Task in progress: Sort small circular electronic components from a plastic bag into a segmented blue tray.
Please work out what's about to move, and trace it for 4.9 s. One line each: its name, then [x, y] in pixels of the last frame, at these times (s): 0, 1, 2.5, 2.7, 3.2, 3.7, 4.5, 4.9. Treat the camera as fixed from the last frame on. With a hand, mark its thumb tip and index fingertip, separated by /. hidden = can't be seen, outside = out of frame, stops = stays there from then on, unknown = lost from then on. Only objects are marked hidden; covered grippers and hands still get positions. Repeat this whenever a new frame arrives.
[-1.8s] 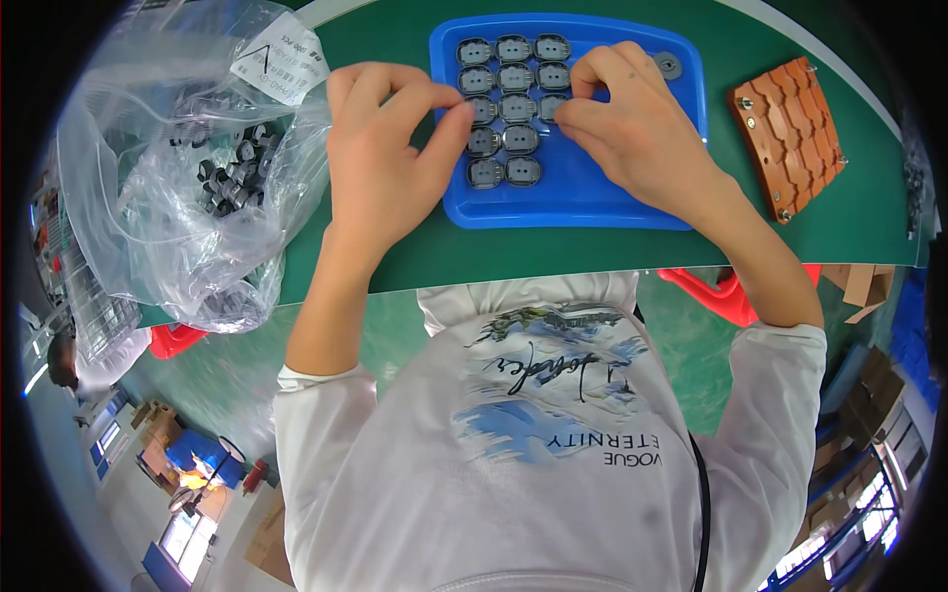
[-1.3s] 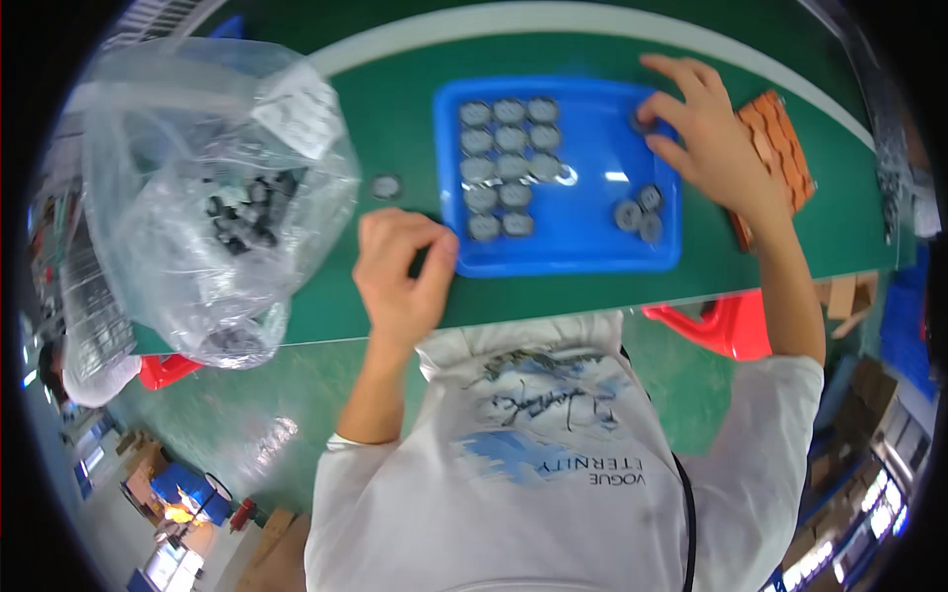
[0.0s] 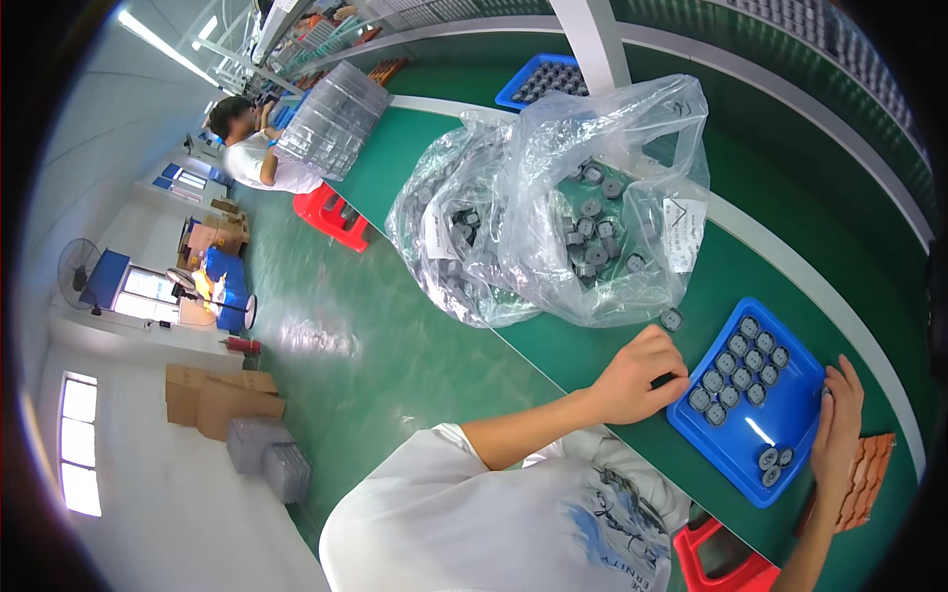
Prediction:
round grey component: [814, 398] [804, 391] [792, 372] stops
round grey component: [671, 318] [671, 318] [671, 318] [671, 318] [671, 318] [671, 318] [672, 359] [748, 423]
round grey component: [767, 459] [767, 459] [767, 459] [767, 459] [752, 446] [753, 446] [754, 445] [781, 413]
left hand: [682, 385]/[682, 379] [661, 379]/[662, 374] [666, 381]/[668, 374] [665, 379]/[665, 372] [655, 343]/[662, 334] [646, 336]/[655, 319] [655, 363]/[661, 354] [730, 429]/[742, 424]
right hand: [832, 396]/[832, 383] [798, 402]/[805, 382] [754, 413]/[761, 399] [770, 425]/[783, 407] [755, 463]/[764, 445] [775, 419]/[785, 420] [765, 449]/[783, 444] [778, 424]/[789, 417]

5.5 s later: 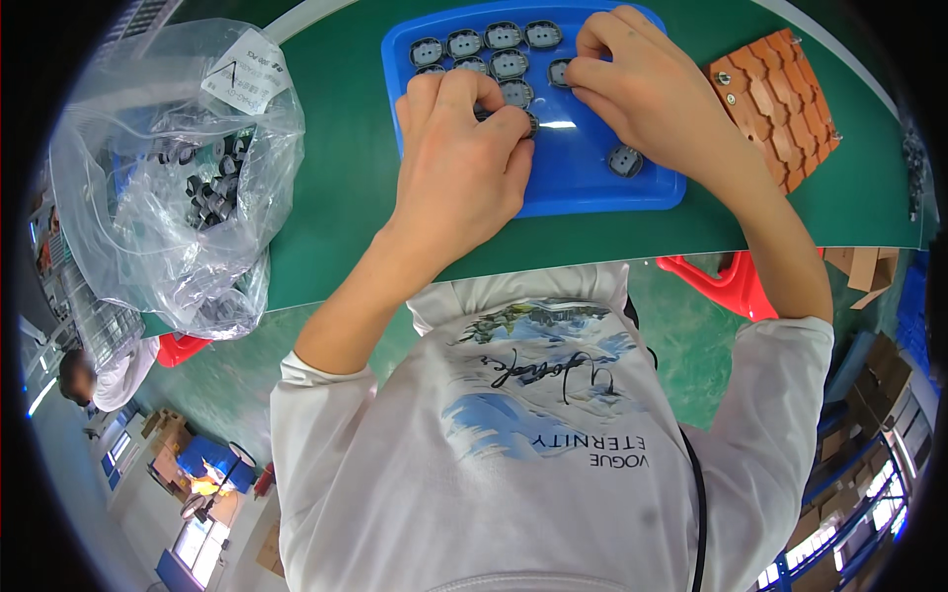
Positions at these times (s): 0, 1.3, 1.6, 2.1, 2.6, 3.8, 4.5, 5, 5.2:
clear plastic bag of components: [181, 166] [181, 175] [183, 175] [170, 190] [175, 200] [175, 200] [214, 146] [223, 87] [242, 99]
round grey component: hidden hidden [555, 159] [532, 161] stops
round grey component: [625, 160] hidden hidden hidden hidden [576, 116] [561, 91] stops
left hand: [521, 146]/[521, 132] [256, 135]/[252, 119] [259, 127]/[251, 117] [215, 170]/[213, 161] [509, 179]/[509, 155] [338, 169]/[327, 155] [253, 116]/[214, 107] [247, 70]/[209, 84] [222, 104]/[190, 116]
right hand: [588, 89]/[586, 81] [622, 153]/[606, 131] [584, 171]/[576, 154] [582, 178]/[558, 165] [615, 161]/[604, 133] [592, 133]/[587, 120] [602, 110]/[598, 88] [231, 171]/[224, 168] [266, 137]/[262, 115]

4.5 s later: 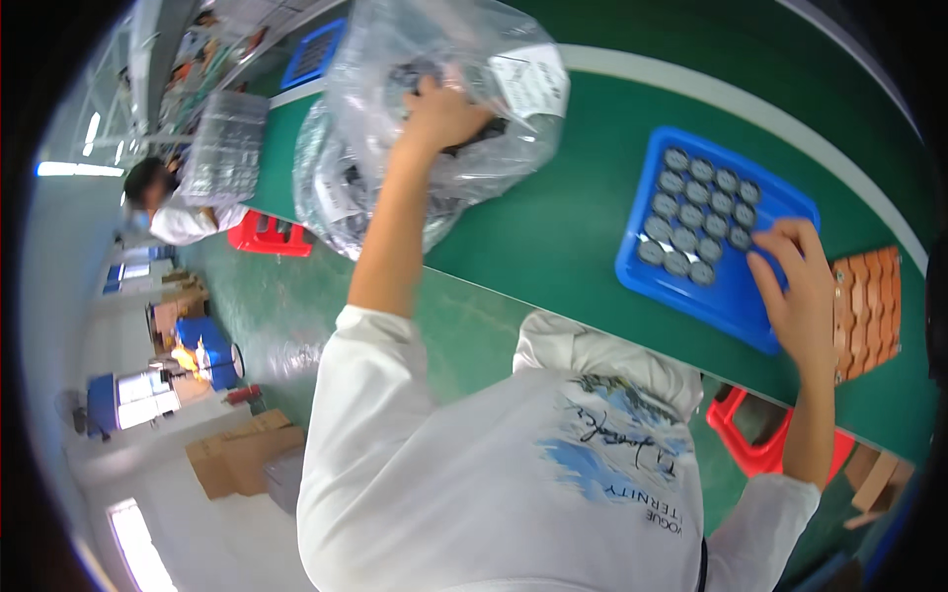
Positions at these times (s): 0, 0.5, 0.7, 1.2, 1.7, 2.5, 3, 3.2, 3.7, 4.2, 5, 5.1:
clear plastic bag of components: [444, 101] [489, 63] [492, 83] [500, 75] [492, 78] [484, 78] [479, 86] [475, 94] [463, 108] stops
handful of grey components: hidden hidden hidden hidden [490, 119] [482, 128] [479, 124] [481, 149] [830, 318] [826, 293] [831, 325] [824, 310]
round grey component: hidden hidden hidden hidden hidden hidden hidden hidden [612, 184] [789, 235] stops
left hand: [498, 103]/[463, 71] [507, 63]/[463, 49] [473, 74]/[436, 62] [490, 90]/[475, 71] [462, 54]/[457, 48] [474, 62]/[469, 54] [465, 90]/[469, 95] [451, 91]/[473, 101] [606, 194]/[608, 148] [783, 241]/[795, 221] [782, 237]/[786, 229] [784, 233]/[787, 226]
right hand: [759, 264]/[764, 248] [482, 133]/[472, 126] [505, 129]/[507, 109] [504, 128]/[481, 101] [478, 54]/[475, 57] [480, 71]/[473, 81] [465, 101]/[461, 91] [475, 129]/[470, 116] [854, 297]/[835, 268] [810, 280]/[822, 260] [816, 323]/[824, 299] [805, 312]/[816, 285]

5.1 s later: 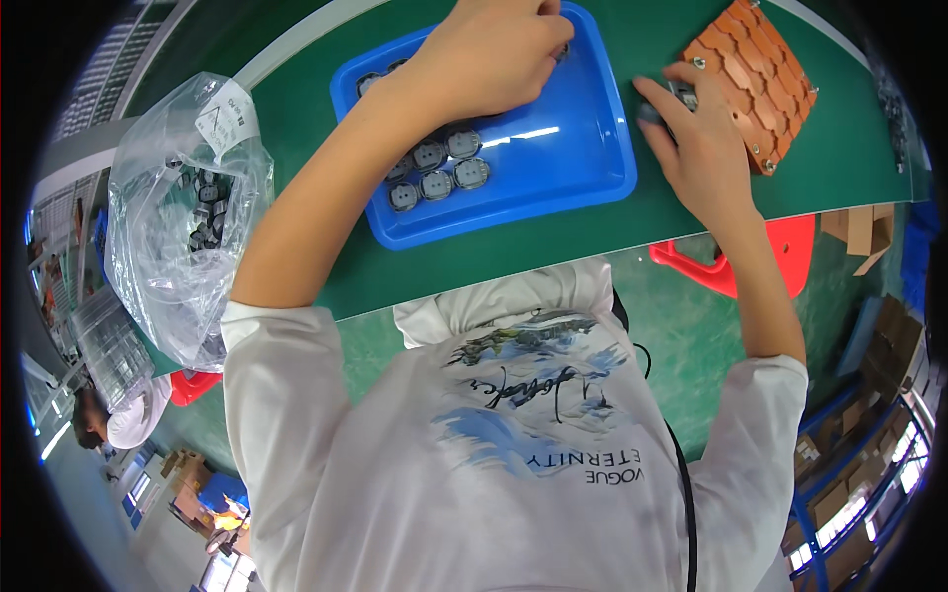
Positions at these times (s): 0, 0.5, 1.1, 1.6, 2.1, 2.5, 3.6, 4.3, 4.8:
handful of grey components: [671, 104] [673, 154] [673, 154] [673, 154] [673, 154] [673, 154] hidden hidden hidden
round grey component: [563, 50] [545, 42] [528, 43] [519, 42] [522, 41] [519, 41] [510, 43] stops
round grey component: hidden hidden [569, 46] [548, 38] stops
round grey component: hidden [642, 84] [642, 84] [642, 84] [642, 84] [642, 84] [546, 83] [529, 78] [528, 68]
round grey component: hidden hidden hidden hidden hidden hidden [587, 72] [568, 105] [566, 76]
left hand: [554, 58]/[553, 47] [531, 65]/[539, 52] [522, 52]/[522, 47] [518, 51]/[513, 45] [511, 49]/[504, 45] [601, 64]/[593, 49] [532, 94]/[536, 82] [514, 93]/[517, 83] [514, 84]/[511, 74]
right hand: [652, 119]/[644, 83] [665, 96]/[664, 58] [585, 64]/[572, 24] [578, 55]/[569, 39] [569, 50]/[559, 34] [702, 79]/[698, 55] [589, 81]/[589, 52] [593, 118]/[596, 82] [584, 91]/[580, 71]

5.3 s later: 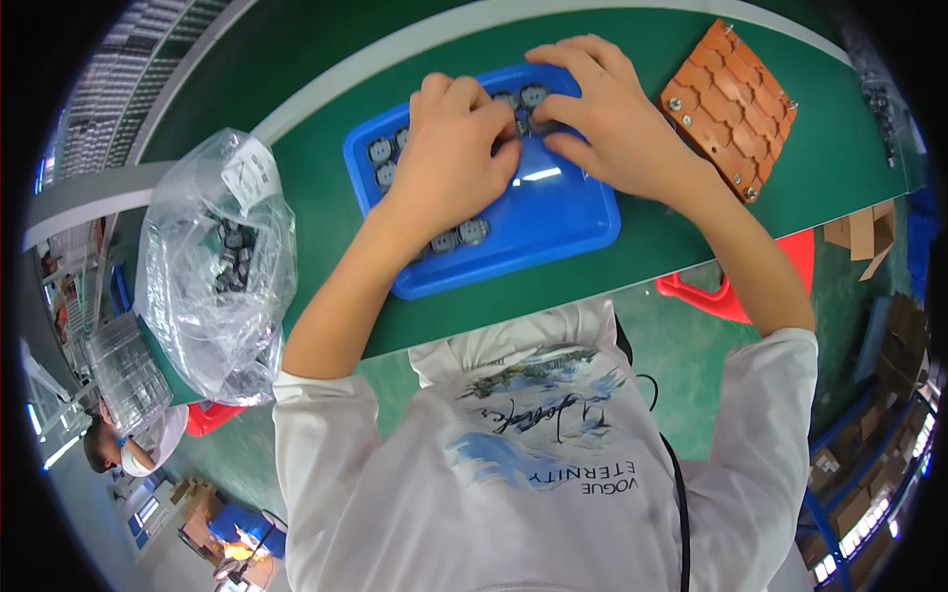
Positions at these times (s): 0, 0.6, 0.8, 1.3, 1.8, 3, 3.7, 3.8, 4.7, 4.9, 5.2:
round grey component: hidden [656, 147] [593, 176] hidden hidden [490, 177] [531, 155] [529, 155] [513, 151] stops
round grey component: hidden [669, 185] [662, 178] [721, 152] [671, 191] [648, 199] [549, 149] stops
round grey component: hidden hidden hidden hidden hidden hidden hidden hidden [702, 185] [699, 193] [694, 204]
left hand: [509, 144]/[504, 137] [637, 182]/[637, 170] [580, 191]/[590, 174] [561, 201]/[554, 192] [561, 231]/[546, 226] [502, 212]/[506, 198] [517, 170]/[517, 166] [517, 168]/[518, 163] [656, 162]/[650, 149] [663, 179]/[654, 166] [543, 230]/[555, 220]
right hand: [560, 128]/[547, 107] [669, 200]/[669, 164] [669, 191]/[661, 162] [739, 165]/[727, 129] [682, 192]/[673, 178] [664, 222]/[657, 188] [562, 159]/[575, 156] [557, 153]/[567, 148] [696, 192]/[697, 173] [688, 187]/[694, 168] [688, 207]/[693, 184]

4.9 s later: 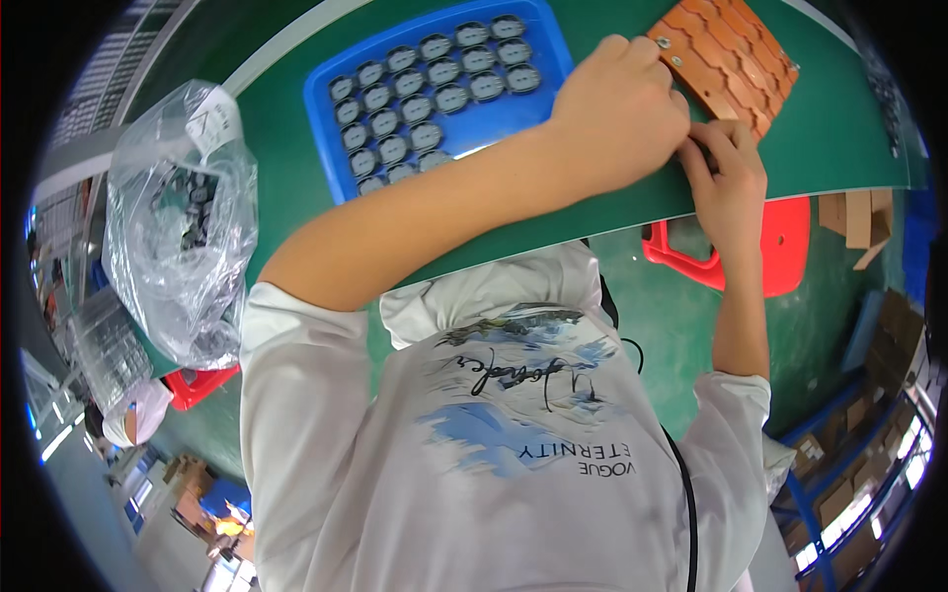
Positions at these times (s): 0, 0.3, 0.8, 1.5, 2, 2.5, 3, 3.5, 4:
round grey component: hidden [542, 139] [573, 142] [501, 139] [476, 123] [468, 119] stops
round grey component: [694, 143] [688, 154] [620, 148] [651, 136] [638, 117] [562, 102] [501, 113] stops
round grey component: hidden hidden hidden hidden hidden hidden hidden [672, 74] [652, 106]
left hand: [654, 124]/[645, 111] [516, 166]/[529, 153] [538, 168]/[551, 156] [488, 152]/[492, 134] [468, 143]/[471, 134] [461, 141]/[459, 130] [435, 159]/[424, 145] [422, 157]/[416, 144] [320, 189]/[318, 189]
right hand: [682, 137]/[689, 118] [682, 158]/[687, 134] [592, 187]/[591, 132] [652, 149]/[663, 137] [642, 137]/[647, 122] [588, 118]/[591, 108] [531, 125]/[531, 118] [652, 93]/[643, 53] [654, 95]/[652, 80]

